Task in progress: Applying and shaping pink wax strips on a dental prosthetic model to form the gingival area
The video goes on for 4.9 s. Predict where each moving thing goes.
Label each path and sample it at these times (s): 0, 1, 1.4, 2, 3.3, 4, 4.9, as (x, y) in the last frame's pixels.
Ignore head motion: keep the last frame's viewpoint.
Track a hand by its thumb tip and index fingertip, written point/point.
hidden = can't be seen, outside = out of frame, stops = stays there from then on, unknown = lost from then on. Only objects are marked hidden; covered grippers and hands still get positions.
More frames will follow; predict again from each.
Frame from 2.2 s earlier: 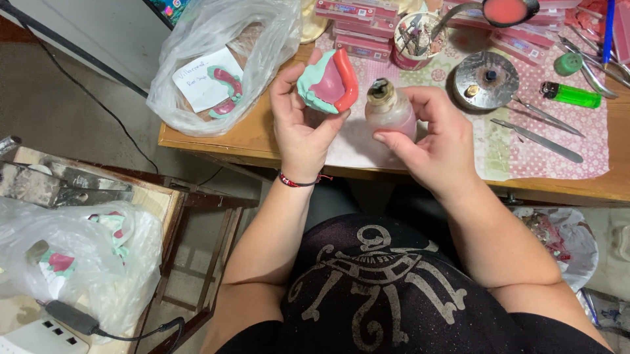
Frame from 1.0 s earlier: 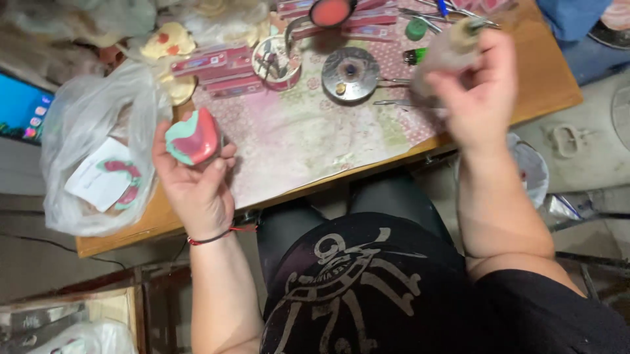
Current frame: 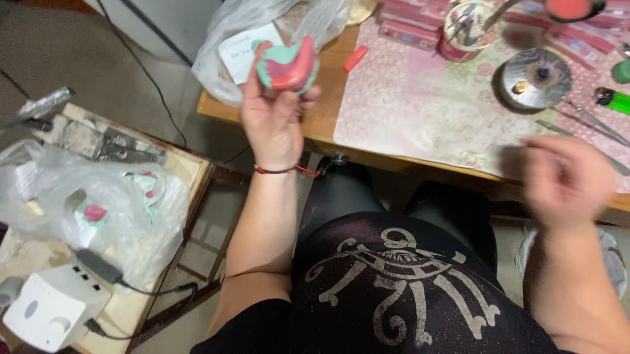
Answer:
green full-palate dental model with wax rim: (287, 66) (233, 92) (307, 88) (301, 90) stops
left hand: (294, 94)/(266, 50) (239, 111)/(224, 66) (312, 106)/(295, 79) (279, 103)/(295, 95) (284, 101)/(297, 101) (283, 97)/(295, 102) (269, 115)/(288, 105)
right hand: (544, 150)/(536, 145) (350, 60)/(326, 52) (352, 57)/(338, 52) (339, 91)/(308, 88) (334, 98)/(305, 97) (345, 99)/(308, 100) (331, 99)/(300, 103)

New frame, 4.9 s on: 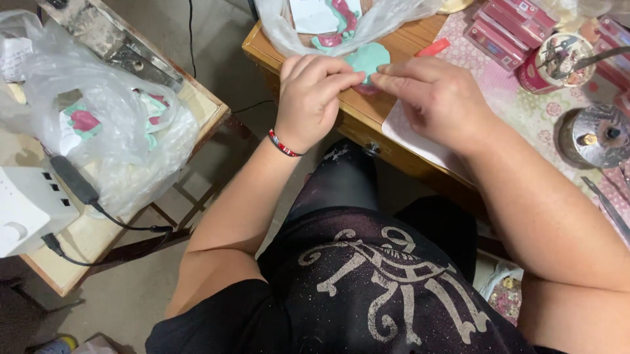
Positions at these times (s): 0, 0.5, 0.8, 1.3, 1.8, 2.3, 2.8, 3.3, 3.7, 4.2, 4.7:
pink-red wax strip: (433, 48) (433, 48) (433, 48) (433, 48) (428, 51) (436, 52) (442, 38) (443, 35) (532, 5) (532, 129) (471, 134)
horseshoe-shaped green and pink dental model: (343, 24) (343, 24) (343, 24) (343, 24) (343, 24) (344, 21) (342, 21) (348, 12) (476, 92) (493, 126) (508, 118)
left hand: (334, 80)/(362, 77) (350, 71)/(354, 84) (350, 66)/(350, 84) (344, 83)/(363, 79) (327, 92)/(354, 68) (333, 45)/(330, 29) (334, 46)/(329, 35) (338, 24)/(335, 15) (460, 121)/(463, 114) (466, 153)/(485, 122) (473, 141)/(485, 123)
right hand: (405, 86)/(373, 79) (404, 89)/(373, 83) (408, 89)/(375, 83) (443, 82)/(400, 58) (451, 59)/(436, 29) (444, 56)/(454, 46) (454, 41)/(454, 19) (456, 40)/(456, 14) (548, 17)/outside (539, 136)/(554, 121) (481, 145)/(498, 126)

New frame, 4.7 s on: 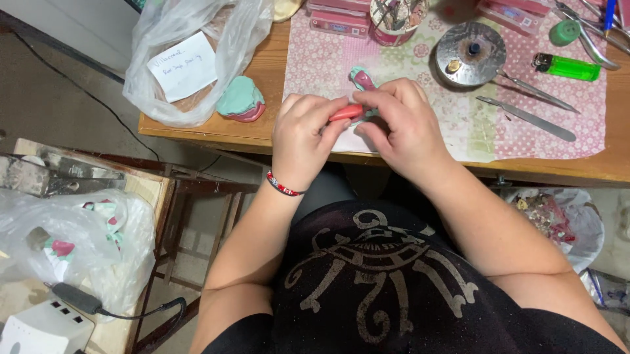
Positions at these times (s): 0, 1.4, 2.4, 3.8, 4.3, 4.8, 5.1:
pink-red wax strip: (346, 113) (353, 115) (417, 137) (467, 119) stops
flat-handled metal scalpel: (528, 118) (528, 118) (528, 118) (475, 140) (474, 137) stops
left hand: (350, 119)/(346, 101) (343, 121)/(349, 107) (403, 139)/(404, 132) (457, 123)/(450, 125) (459, 125)/(451, 129) stops
right hand: (355, 120)/(357, 99) (362, 115)/(360, 106) (423, 139)/(424, 131) (484, 159)/(477, 142) (486, 159)/(471, 142) (484, 160)/(472, 147) (486, 159)/(475, 149)

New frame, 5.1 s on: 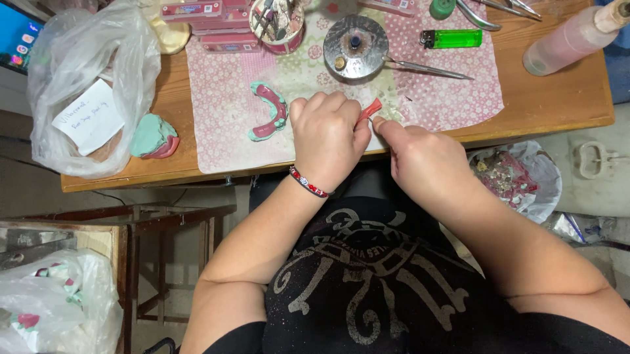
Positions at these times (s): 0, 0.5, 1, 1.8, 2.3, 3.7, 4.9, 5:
pink-red wax strip: (369, 110) (365, 116) (358, 114) (344, 111) (344, 125) (349, 116) (348, 126) (347, 125)
flat-handled metal scalpel: (376, 124) (376, 125) (448, 106) (472, 97) stops
left hand: (361, 120)/(353, 127) (355, 120)/(349, 127) (357, 104)/(346, 101) (352, 109)/(352, 98) (349, 112)/(338, 122) (349, 114)/(347, 107) (352, 121)/(344, 121) (351, 123)/(342, 121)
right hand: (397, 145)/(385, 138) (393, 137)/(383, 130) (448, 105)/(453, 104) (352, 106)/(348, 115) (350, 116)/(347, 129) (359, 126)/(351, 103) (355, 128)/(350, 115) (355, 127)/(349, 114)

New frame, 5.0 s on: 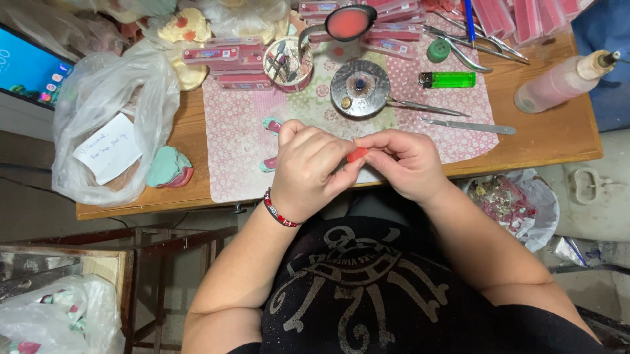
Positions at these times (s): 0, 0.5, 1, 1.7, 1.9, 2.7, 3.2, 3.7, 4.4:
pink-red wax strip: (357, 154) (350, 164) (374, 83) (380, 77) (369, 84) (273, 162) (272, 162) (271, 162) (275, 158)
left hand: (363, 153)/(354, 151) (358, 161)/(347, 159) (313, 170)/(295, 140) (278, 182)/(260, 157) (281, 181)/(261, 158) (275, 167)/(268, 159) (273, 164)/(267, 159) (270, 164)/(267, 160) (281, 171)/(262, 145)
right hand: (364, 155)/(358, 143) (358, 162)/(353, 154) (379, 90)/(382, 78) (383, 79)/(386, 66) (372, 87)/(371, 79) (280, 162)/(278, 157) (280, 161)/(280, 158) (272, 154)/(278, 154) (343, 136)/(330, 105)

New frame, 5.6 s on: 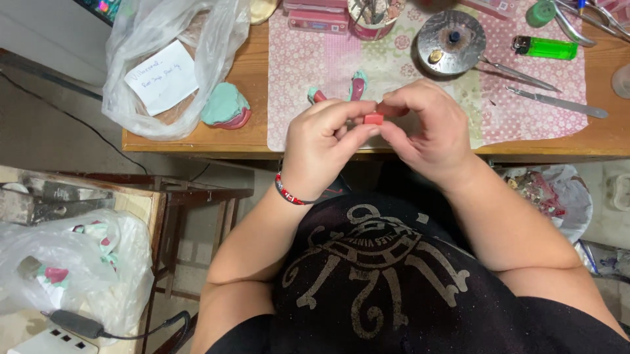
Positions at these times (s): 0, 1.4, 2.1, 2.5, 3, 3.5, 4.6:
short pink-red wax piece: (373, 119) (397, 120) (397, 120) (399, 110) (402, 124) (407, 128) (464, 27)
left hand: (378, 129)/(374, 106) (402, 113)/(398, 114) (402, 114)/(401, 112) (399, 116)/(402, 103) (407, 126)/(408, 115) (412, 130)/(410, 123) (348, 131)/(331, 91)
right hand: (372, 122)/(384, 97) (399, 113)/(396, 123) (401, 114)/(395, 123) (410, 108)/(398, 106) (398, 126)/(403, 113) (399, 130)/(405, 122) (460, 23)/(478, 13)

